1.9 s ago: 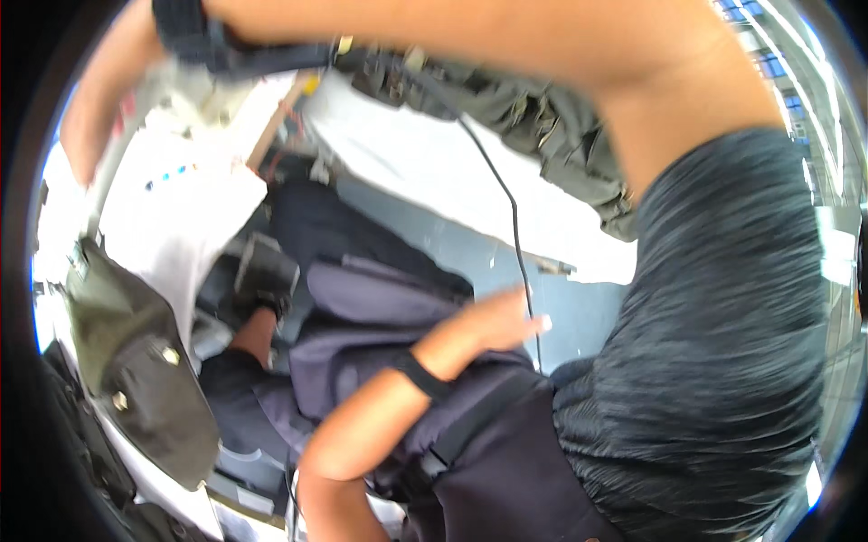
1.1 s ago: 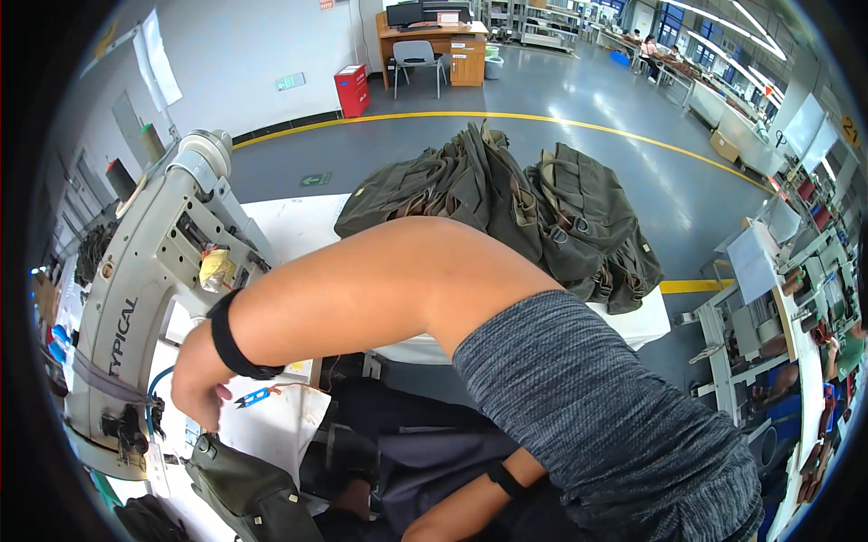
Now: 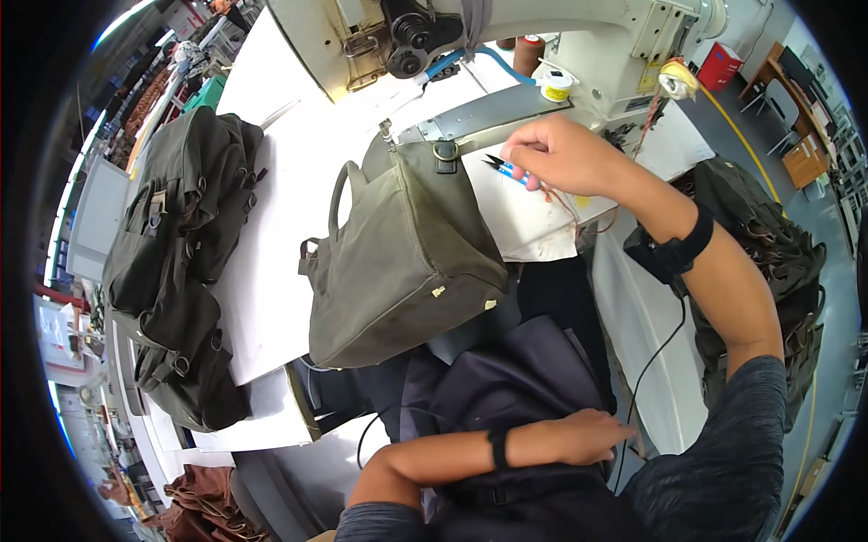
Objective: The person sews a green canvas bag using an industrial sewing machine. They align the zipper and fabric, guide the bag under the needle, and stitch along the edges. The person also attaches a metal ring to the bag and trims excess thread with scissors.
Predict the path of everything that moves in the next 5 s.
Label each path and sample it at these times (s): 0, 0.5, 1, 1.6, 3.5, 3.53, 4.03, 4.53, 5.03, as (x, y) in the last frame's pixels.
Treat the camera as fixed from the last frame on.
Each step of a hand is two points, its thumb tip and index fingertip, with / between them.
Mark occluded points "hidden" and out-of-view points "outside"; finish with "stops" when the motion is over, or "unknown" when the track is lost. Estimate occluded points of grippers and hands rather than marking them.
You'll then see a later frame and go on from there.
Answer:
green canvas bag: (400, 255) (402, 230) (387, 240) (332, 205) (321, 204) (315, 204) (317, 197) (320, 193) (323, 206)
left hand: (610, 458)/(624, 439) (472, 304)/(401, 248) (379, 285)/(357, 240) (404, 240)/(386, 174) (396, 235)/(394, 175) (397, 236)/(394, 175) (398, 222)/(390, 164) (398, 200)/(380, 162) (397, 190)/(382, 181)
right hand: (506, 154)/(505, 162) (439, 147)/(454, 152) (430, 172)/(427, 184) (412, 180)/(405, 183) (407, 171)/(395, 182) (407, 171)/(395, 183) (414, 162)/(413, 187) (422, 182)/(410, 186) (413, 194)/(406, 197)

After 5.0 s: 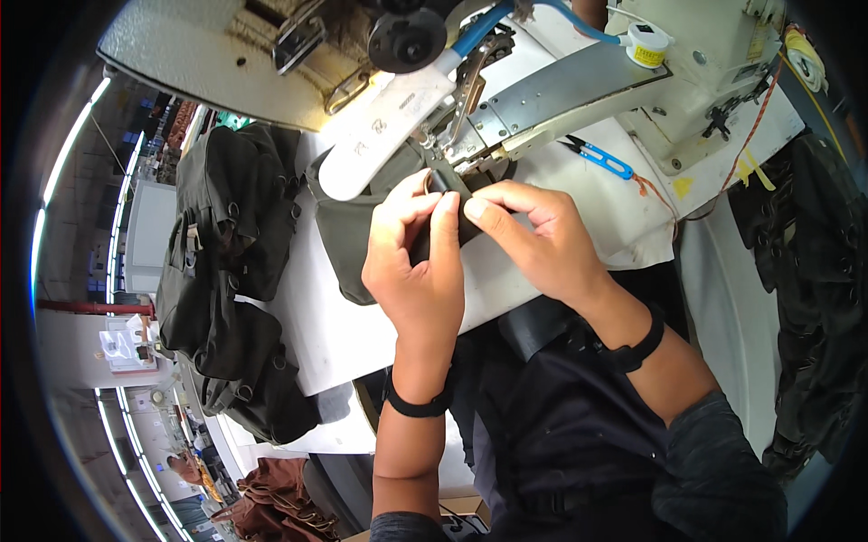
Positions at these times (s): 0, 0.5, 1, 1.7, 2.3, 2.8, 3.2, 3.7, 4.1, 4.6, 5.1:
green canvas bag: (366, 228) (356, 219) (346, 214) (367, 212) (358, 214) (349, 207) (347, 200) (352, 186) (354, 178) (356, 180) (348, 182)
left hand: (454, 203)/(432, 195) (442, 192)/(425, 182) (427, 170)/(413, 157) (447, 219)/(451, 194) (467, 230)/(451, 182) (443, 234)/(444, 182) (446, 227)/(449, 177) (449, 224)/(450, 173) (433, 231)/(447, 177) (442, 226)/(449, 176) (439, 223)/(446, 172)
right hand: (474, 209)/(467, 208) (472, 191)/(467, 200) (461, 173)/(460, 179) (476, 214)/(468, 196) (475, 190)/(458, 190) (471, 178)/(451, 185) (481, 157)/(482, 186) (486, 146)/(507, 168) (490, 115)/(494, 135) (481, 138)/(495, 131) (475, 131)/(490, 126)

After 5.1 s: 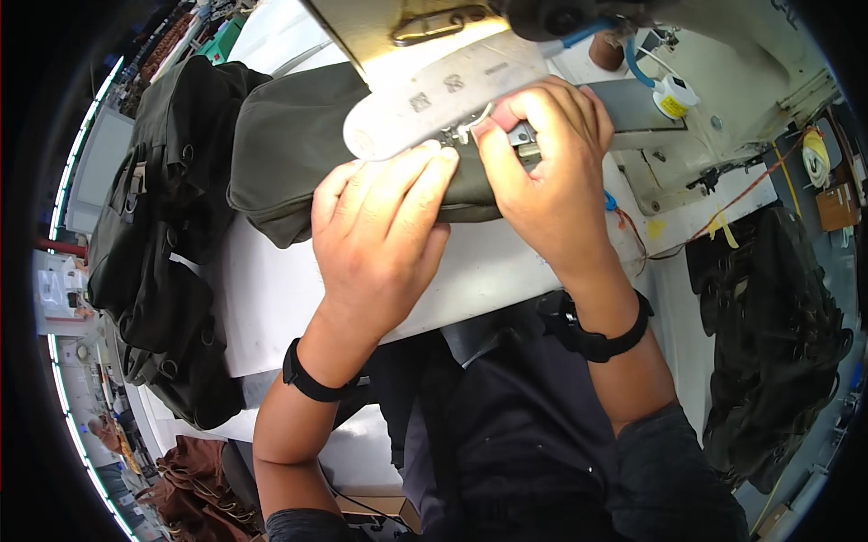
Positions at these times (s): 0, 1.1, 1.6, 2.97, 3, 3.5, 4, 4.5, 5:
green canvas bag: (332, 146) (340, 143) (326, 153) (338, 166) (336, 164) (427, 146) (433, 130) (427, 142) (418, 142)
left hand: (418, 214)/(447, 161) (421, 217)/(452, 166) (421, 218)/(451, 171) (452, 268)/(446, 185) (465, 284)/(447, 193) (456, 187)/(416, 109) (440, 183)/(438, 152) (426, 178)/(428, 152) (433, 195)/(442, 178)
right hand: (485, 126)/(504, 125) (487, 128)/(505, 128) (486, 130)/(505, 128) (487, 121)/(496, 125) (488, 120)/(496, 125) (495, 171)/(494, 161) (484, 185)/(474, 170) (470, 125)/(492, 125) (479, 188)/(450, 189)

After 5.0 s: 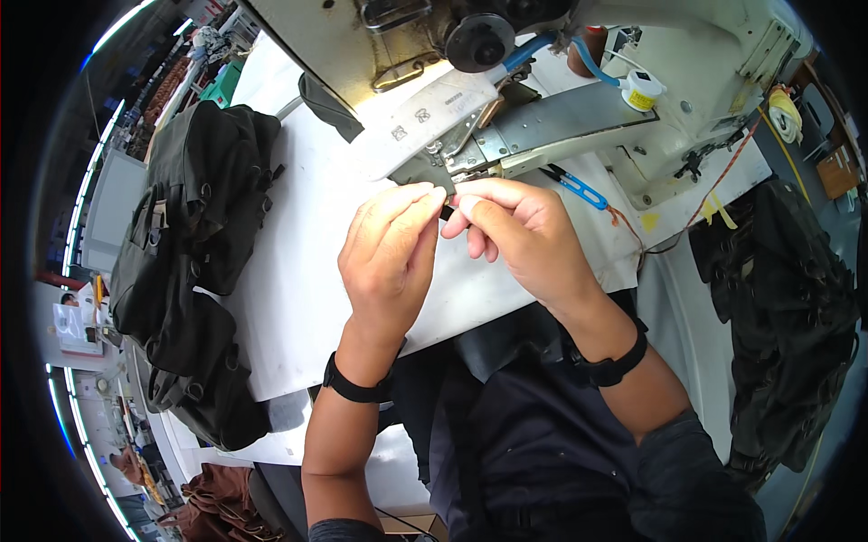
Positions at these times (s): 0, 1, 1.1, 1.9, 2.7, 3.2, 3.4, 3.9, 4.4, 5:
green canvas bag: (414, 168) (362, 110) (381, 101) (380, 103) (428, 145) (417, 164) (415, 167) (418, 175) (347, 114) (339, 117)
left hand: (432, 214)/(437, 197) (453, 214)/(445, 189) (465, 207)/(462, 179) (450, 188)/(443, 186) (428, 185)/(423, 175) (428, 208)/(429, 190) (430, 209)/(434, 193) (444, 222)/(444, 196) (442, 210)/(440, 192) (443, 215)/(437, 184)
right hand: (471, 202)/(446, 206) (463, 194)/(450, 188) (479, 180)/(464, 182) (482, 178)/(479, 188) (452, 194)/(453, 209) (450, 203)/(440, 219) (453, 206)/(441, 217) (460, 207)/(441, 211) (474, 192)/(454, 204) (470, 194)/(451, 198)

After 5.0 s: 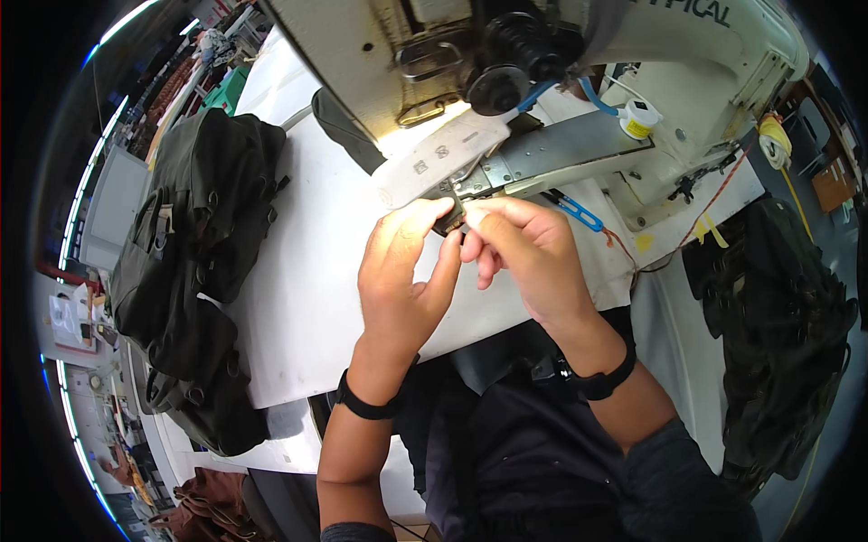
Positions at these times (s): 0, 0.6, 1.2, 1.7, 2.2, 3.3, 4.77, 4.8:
green canvas bag: (353, 135) (426, 182) (428, 184) (434, 198) (361, 145) (440, 193) (424, 207) (425, 208)
left hand: (448, 234)/(445, 205) (433, 222)/(433, 207) (437, 225)/(444, 207) (443, 241)/(450, 214) (437, 231)/(440, 214) (429, 224)/(439, 213) (425, 207)/(428, 195) (424, 206)/(429, 195)
right hand: (476, 215)/(457, 218) (454, 221)/(441, 232) (472, 223)/(451, 238) (477, 220)/(455, 235) (459, 214)/(448, 230) (460, 213)/(446, 229) (465, 164)/(471, 189) (465, 164)/(472, 190)

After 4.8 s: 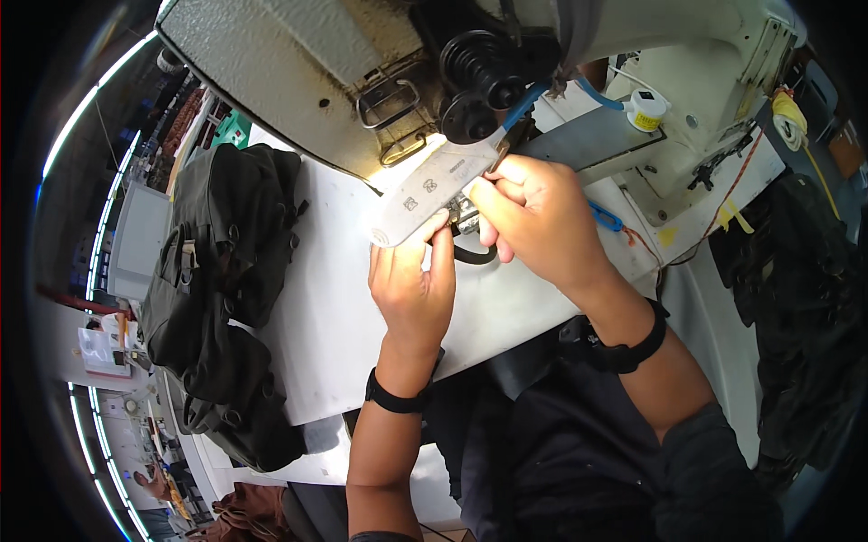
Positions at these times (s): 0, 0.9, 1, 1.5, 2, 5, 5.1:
green canvas bag: (437, 228) (360, 155) (354, 156) (379, 129) (369, 139) (370, 131) (361, 133)
left hand: (436, 225)/(438, 215) (445, 215)/(443, 203) (437, 219)/(438, 207) (464, 226)/(457, 216) (450, 219)/(452, 206) (453, 240)/(452, 214) (424, 245)/(432, 207)
right hand: (469, 181)/(480, 206) (503, 178)/(496, 186) (618, 157)/(591, 149) unknown

